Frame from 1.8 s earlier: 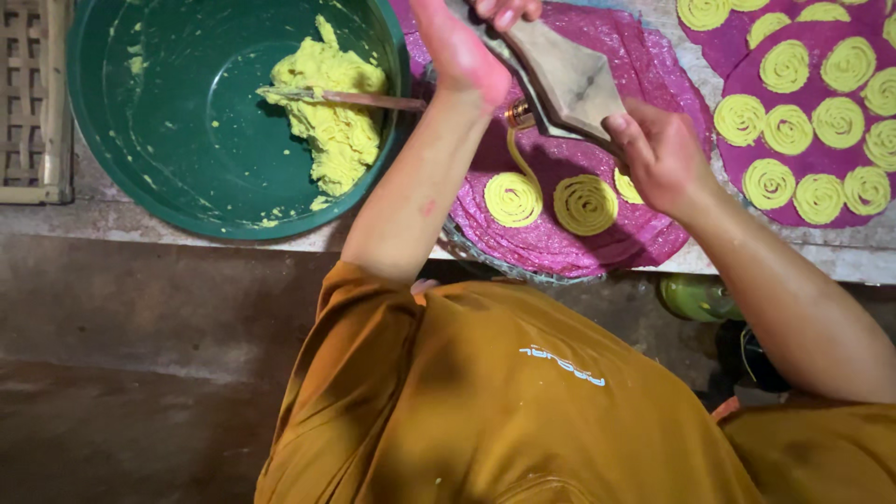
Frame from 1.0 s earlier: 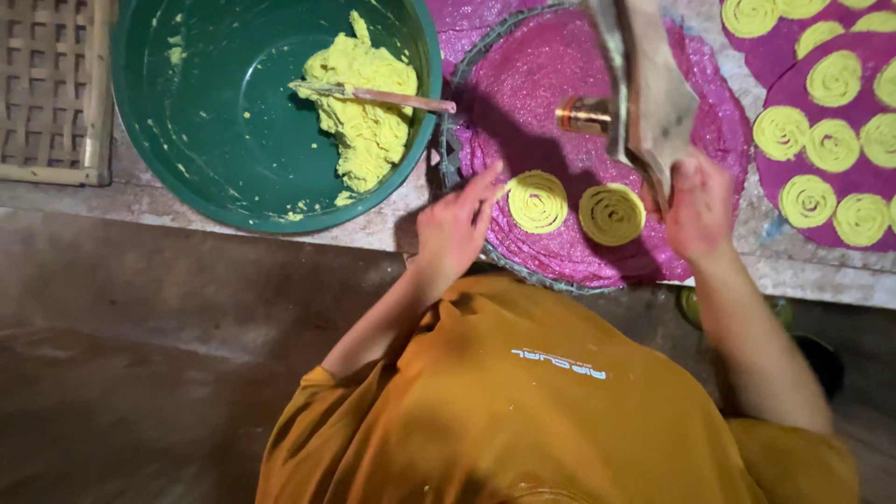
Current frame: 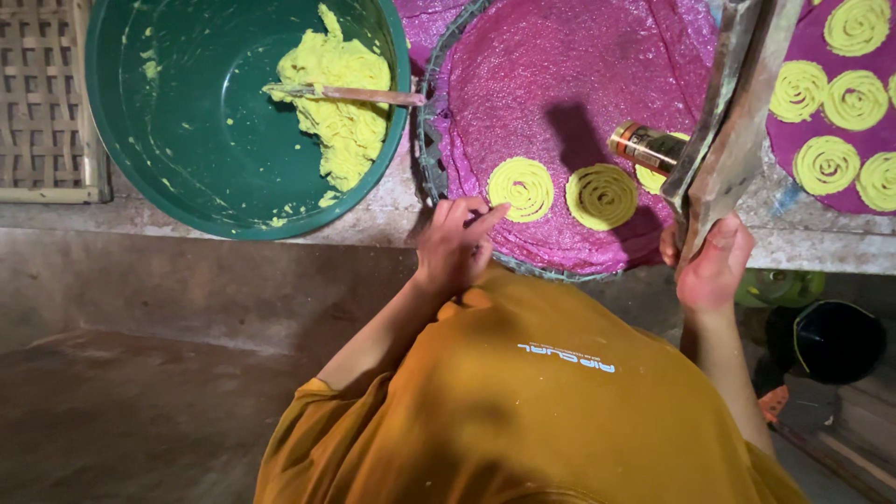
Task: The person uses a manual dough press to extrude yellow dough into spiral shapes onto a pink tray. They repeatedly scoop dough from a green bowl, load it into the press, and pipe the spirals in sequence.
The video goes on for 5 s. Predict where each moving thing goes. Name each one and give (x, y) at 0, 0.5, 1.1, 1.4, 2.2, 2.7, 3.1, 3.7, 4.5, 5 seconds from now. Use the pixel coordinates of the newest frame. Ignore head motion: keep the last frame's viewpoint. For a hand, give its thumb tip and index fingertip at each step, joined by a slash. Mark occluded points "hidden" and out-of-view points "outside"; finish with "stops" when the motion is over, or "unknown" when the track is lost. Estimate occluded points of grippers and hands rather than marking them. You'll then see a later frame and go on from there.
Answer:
wooden dough press: (707, 147) (440, 284) (217, 344) (162, 322) (106, 136) (97, 127) (77, 119) (122, 100) (46, 88) (108, 94)
wooden-handled spatula: (346, 94) (346, 94) (346, 94) (346, 94) (297, 9) (278, 17) (260, 25) (227, 39) (141, 83) (126, 115)
lump of yellow dough: (339, 105) (339, 105) (339, 105) (339, 105) (339, 105) (317, 49) (290, 45) (280, 62) stops
left hand: (479, 238)/(503, 211) (462, 198)/(482, 215) (216, 332)/(226, 307) (117, 247)/(167, 244) (85, 144)/(82, 100) (64, 140)/(59, 94) (54, 137)/(48, 88) (158, 112)/(100, 56) (91, 114)/(34, 51) (126, 109)/(100, 43)
right hand: (734, 223)/(687, 214) (530, 318)/(553, 256) (251, 373)/(305, 323) (185, 358)/(246, 316) (257, 32)/(246, 15) (265, 93)/(266, 87) (299, 128)/(309, 123) (169, 48)/(186, 36) (111, 109)/(90, 90) (55, 125)/(35, 111)

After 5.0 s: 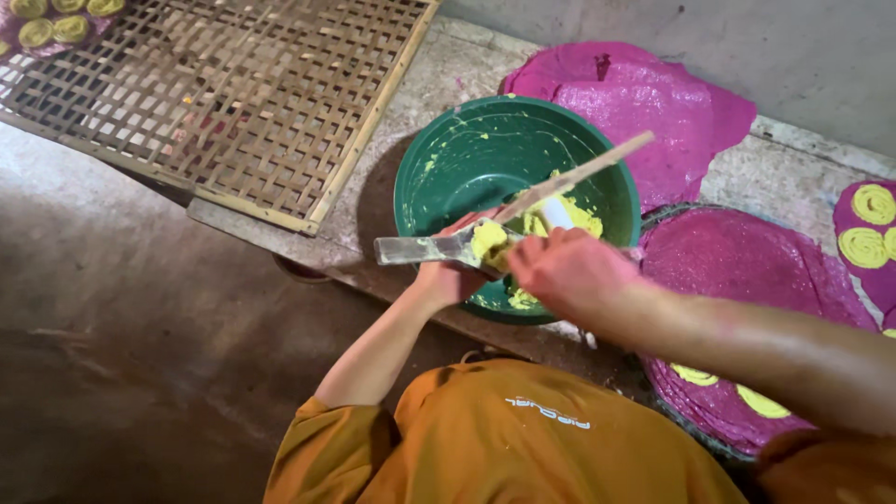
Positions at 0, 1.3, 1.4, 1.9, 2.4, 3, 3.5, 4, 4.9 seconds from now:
wooden dough press: (490, 231) (449, 169) (466, 168) (451, 141) (800, 382) (891, 352) (866, 390) outside (777, 357)
wooden-handled spatula: (515, 252) (513, 240) (521, 200) (570, 241) (573, 264) stops
round tray with pink liner: (756, 322) (756, 322) (756, 322) (756, 322) (756, 322) (756, 322) (756, 322) (741, 347) (768, 344)
left hand: (505, 246)/(502, 203) (469, 193)/(452, 158) (478, 199)/(460, 159) (467, 193)/(461, 172) (734, 378)/(745, 358) (868, 406)/(885, 367) (728, 277)/(717, 251) (644, 332)/(612, 285) (699, 269)/(721, 269)
right hand: (547, 256)/(534, 243) (539, 261)/(527, 232) (540, 238)/(530, 209) (575, 260)/(576, 224) outside outside/(894, 377) outside/(853, 437) outside/(860, 395) (830, 408)/(794, 450)

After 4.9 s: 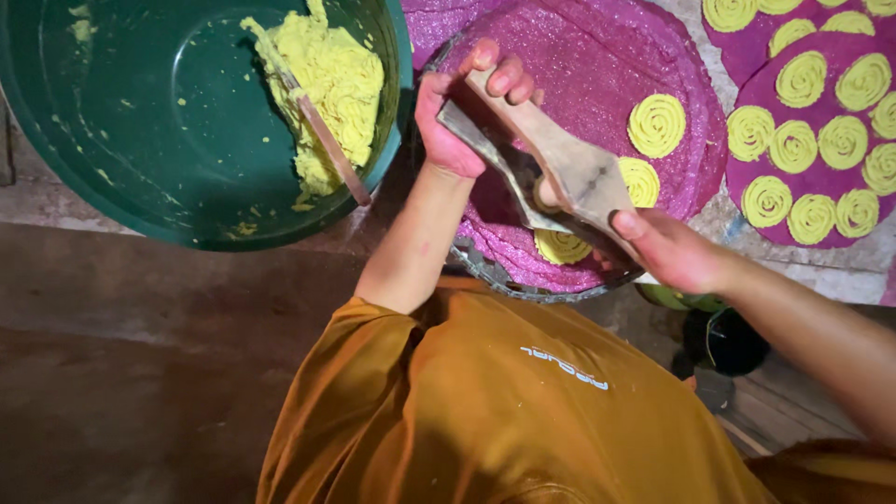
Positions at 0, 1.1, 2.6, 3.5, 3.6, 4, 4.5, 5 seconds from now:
wooden dough press: (567, 175) (544, 173) (531, 147) (660, 158) (667, 162) (651, 128) (701, 160) (740, 187)
left hand: (450, 79)/(479, 71) (394, 50)/(438, 58) (375, 3)/(425, 24) outside/(613, 18) (558, 40)/(606, 51) (540, 144)/(545, 103) (488, 176)/(498, 154) (489, 187)/(513, 167)
right hand: (627, 215)/(600, 255) (616, 220)/(595, 252) (589, 184)/(591, 228) (720, 213)/(675, 244) (730, 221)/(678, 244) (699, 188)/(654, 210) (741, 232)/(669, 209) (772, 264)/(694, 234)

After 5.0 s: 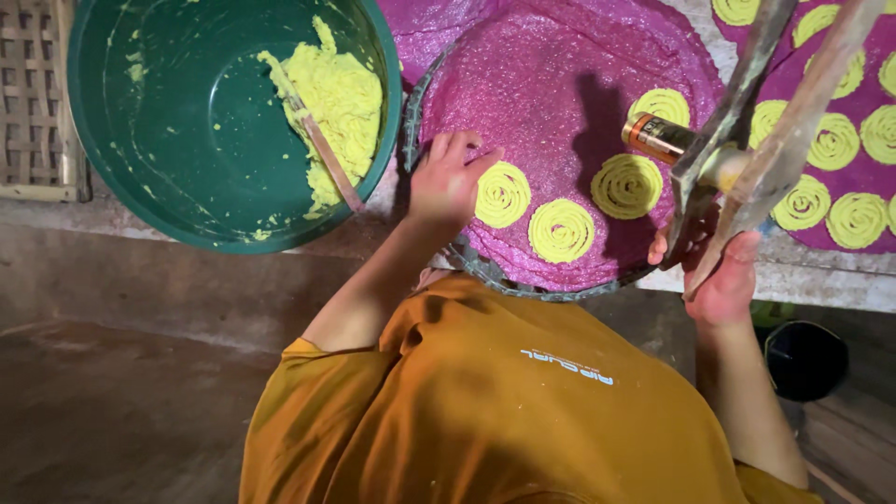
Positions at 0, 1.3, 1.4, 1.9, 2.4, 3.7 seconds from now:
wooden dough press: (725, 165) (585, 129) (597, 138) (587, 134) (578, 104) (635, 147)
left hand: (474, 177)/(496, 157) (447, 3)/(488, 33) (458, 12)/(499, 41) (449, 0)/(493, 32) outside (516, 16)/(550, 44)
right hand: (761, 241)/(685, 219) (638, 153)/(641, 199) (657, 158)/(655, 206) (645, 159)/(643, 211) (636, 138)/(633, 182) (691, 167)/(693, 229)

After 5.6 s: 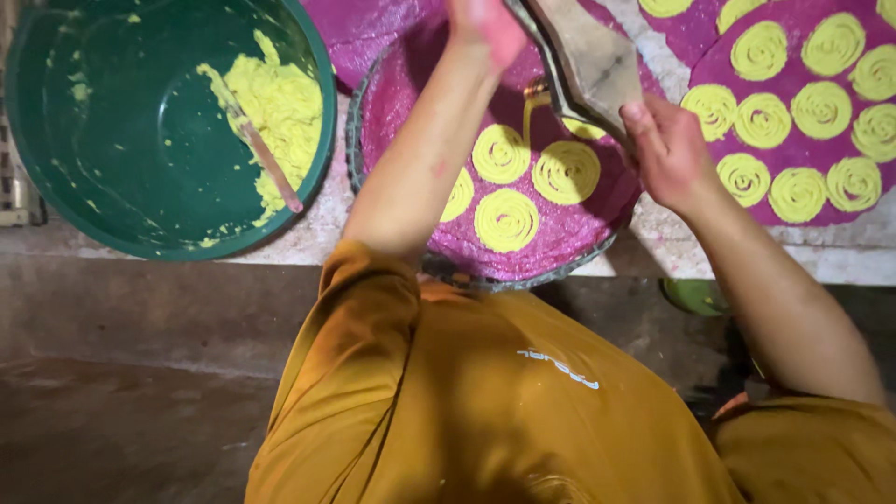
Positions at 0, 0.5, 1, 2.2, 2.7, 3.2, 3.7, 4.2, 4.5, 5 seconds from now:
wooden dough press: (588, 73) (587, 65) (641, 92) (472, 342) (186, 410) outside outside (20, 235) outside outside
wooden-handled spatula: (253, 139) (253, 139) (253, 139) (253, 139) (253, 139) (253, 139) (217, 92) (215, 114) (207, 197) (191, 208)
lump of yellow dough: (277, 120) (277, 120) (277, 120) (277, 120) (277, 120) (277, 120) (277, 120) (248, 118) (208, 110) (202, 133)
left hand: outside (509, 100)/(511, 67) (483, 141)/(492, 127) (475, 305)/(498, 284) (159, 366)/(183, 334) outside outside (64, 262)/(75, 250) outside outside
right hand: (632, 107)/(625, 139) (632, 100)/(614, 120) (681, 150)/(631, 155) (548, 347)/(546, 280) (203, 474)/(257, 410) outside (162, 110)/(187, 96) (185, 155)/(184, 127) (149, 190)/(160, 165) (141, 201)/(78, 150)

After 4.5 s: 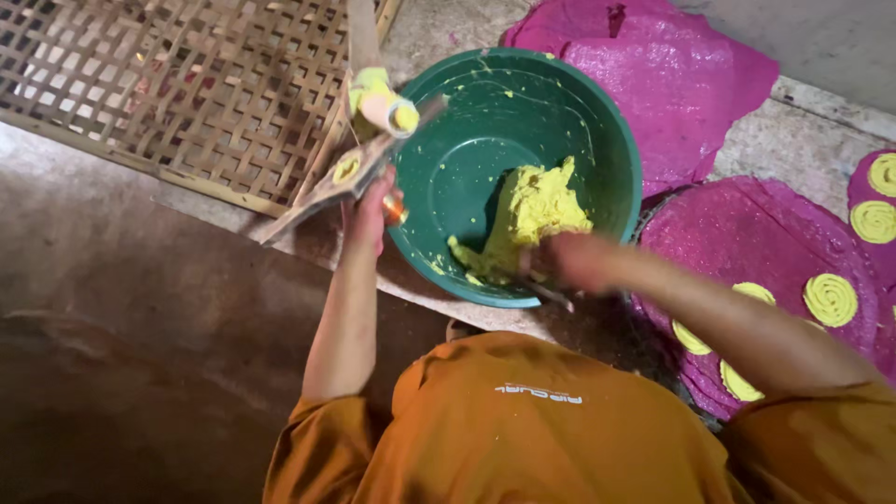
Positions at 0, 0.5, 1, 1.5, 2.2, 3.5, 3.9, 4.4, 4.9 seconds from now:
wooden dough press: (358, 143) (376, 140) (386, 147) (396, 147) (404, 168) (445, 219) (445, 221) (446, 190) (519, 231)
wooden-handled spatula: (529, 283) (507, 285) (507, 285) (507, 285) (543, 230) (522, 254) (513, 255) (619, 237) (556, 249)
lump of yellow dough: (539, 217) (531, 231) (529, 234) (525, 236) (534, 236) (545, 220) (539, 219) (555, 234) (568, 213)
left hand: (389, 177)/(388, 165) (405, 176)/(388, 153) (412, 182)/(401, 160) (421, 176)/(409, 151) (437, 199)/(418, 167) (479, 233)/(440, 207) (479, 229)/(450, 206) (469, 205)/(439, 168) (535, 259)/(535, 214)
right hand: (547, 271)/(544, 253) (502, 270)/(477, 215) (552, 152)/(547, 154) (497, 202)/(504, 150) (592, 245)/(547, 223) (559, 271)/(518, 251) (536, 272)/(512, 245) (652, 256)/(620, 237) (587, 264)/(567, 242)

